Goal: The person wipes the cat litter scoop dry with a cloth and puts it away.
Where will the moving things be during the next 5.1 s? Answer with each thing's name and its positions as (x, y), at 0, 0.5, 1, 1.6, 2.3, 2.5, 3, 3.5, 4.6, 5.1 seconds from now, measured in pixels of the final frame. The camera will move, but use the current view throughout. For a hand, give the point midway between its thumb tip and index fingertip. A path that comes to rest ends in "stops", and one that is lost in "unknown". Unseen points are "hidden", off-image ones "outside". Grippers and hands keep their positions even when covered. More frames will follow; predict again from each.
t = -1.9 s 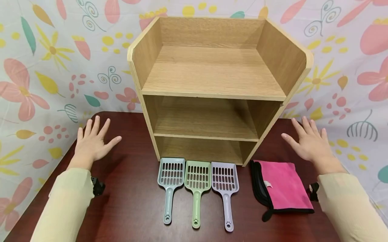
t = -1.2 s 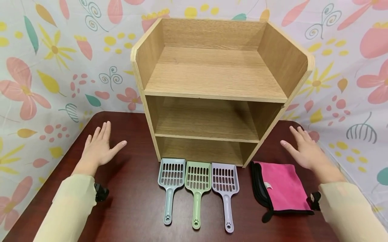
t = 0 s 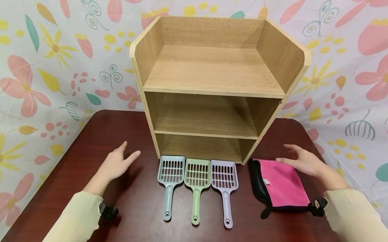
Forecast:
light blue litter scoop: (170, 178) (170, 178) (170, 178) (172, 174) (171, 174) (169, 173) (164, 170) (179, 164) (218, 167) (218, 168)
pink cloth with black trim: (280, 185) (280, 185) (281, 185) (281, 184) (281, 184) (281, 184) (282, 181) (280, 179) (247, 160) (245, 171)
left hand: (138, 146) (156, 165) (166, 183) (168, 179) (170, 174) (170, 176) (161, 176) (172, 171) (210, 168) (208, 169)
right hand: (287, 153) (291, 163) (293, 173) (292, 166) (291, 165) (293, 164) (295, 163) (288, 159) (245, 161) (249, 160)

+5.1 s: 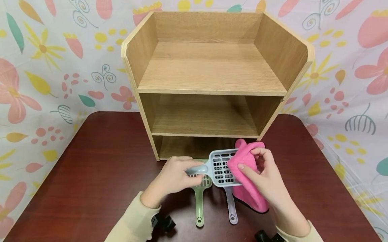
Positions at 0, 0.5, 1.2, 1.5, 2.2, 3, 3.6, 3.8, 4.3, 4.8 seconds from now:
light blue litter scoop: (219, 169) (221, 168) (219, 170) (222, 175) (224, 185) (222, 176) (223, 179) (225, 182) (219, 172) (214, 166)
pink cloth with black trim: (247, 172) (246, 173) (249, 169) (249, 164) (221, 167) (247, 162) (230, 160) (223, 162) (239, 156) (248, 161)
left hand: (209, 171) (211, 170) (206, 174) (206, 178) (209, 183) (205, 174) (208, 177) (209, 178) (201, 170) (197, 164)
right hand: (251, 160) (251, 156) (250, 152) (246, 155) (223, 167) (247, 157) (233, 161) (228, 162) (240, 154) (250, 149)

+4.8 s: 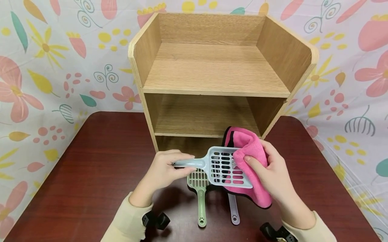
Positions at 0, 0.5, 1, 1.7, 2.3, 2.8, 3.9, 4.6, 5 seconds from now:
light blue litter scoop: (218, 166) (217, 155) (220, 151) (224, 155) (223, 156) (222, 154) (222, 166) (213, 173) (219, 175)
pink cloth with black trim: (250, 161) (245, 167) (240, 166) (239, 166) (257, 159) (245, 163) (250, 160) (228, 161) (237, 166)
left hand: (200, 165) (201, 158) (207, 160) (213, 165) (211, 165) (210, 164) (211, 170) (214, 175) (213, 176)
right hand: (253, 149) (260, 144) (258, 156) (256, 159) (274, 152) (262, 160) (256, 158) (233, 173) (244, 174)

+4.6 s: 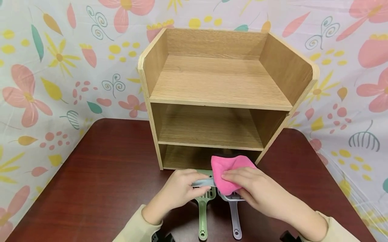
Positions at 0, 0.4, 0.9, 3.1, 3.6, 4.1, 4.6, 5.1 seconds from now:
light blue litter scoop: (216, 183) (221, 185) (220, 183) (226, 177) (227, 178) (225, 177) (225, 177) (217, 173)
pink cloth with black trim: (230, 171) (240, 176) (236, 174) hidden hidden hidden (254, 188) (268, 179)
left hand: (216, 184) (216, 185) (217, 185) (213, 179) (213, 180) (212, 178) (211, 179) (200, 175)
right hand: (236, 183) (247, 185) (240, 184) unknown

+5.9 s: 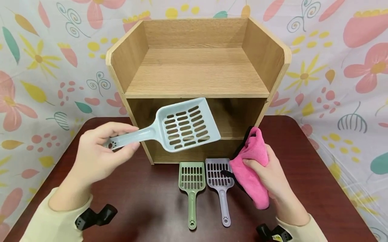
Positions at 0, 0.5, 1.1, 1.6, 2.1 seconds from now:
light blue litter scoop: (175, 128) (162, 88) (156, 75) (157, 66) (162, 60)
left hand: (142, 138) (138, 102) (146, 86) (152, 77) (154, 67)
right hand: (254, 153) (258, 152) (263, 148) stops

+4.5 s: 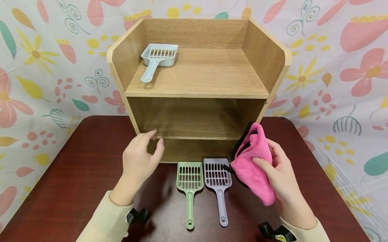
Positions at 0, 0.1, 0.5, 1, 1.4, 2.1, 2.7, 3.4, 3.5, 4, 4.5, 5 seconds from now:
green litter scoop: (190, 184) (190, 184) (190, 184) (190, 184) (190, 184) (187, 181) (181, 173) (186, 170) (189, 169) (194, 170) (191, 170) (191, 171)
pink cloth with black trim: (252, 164) (253, 164) (252, 164) (251, 165) (252, 164) (251, 164) (250, 164) (236, 167) (231, 165) (208, 161) (208, 167) (203, 164)
left hand: (165, 136) (166, 140) (174, 156) (181, 182) (190, 197) (190, 192) (175, 185) (178, 179) (180, 178) (189, 175) (190, 174) (193, 171)
right hand: (263, 149) (263, 149) (261, 149) (260, 149) (261, 149) (260, 149) (258, 150) (239, 154) (235, 155) (219, 164) (215, 172) (210, 168)

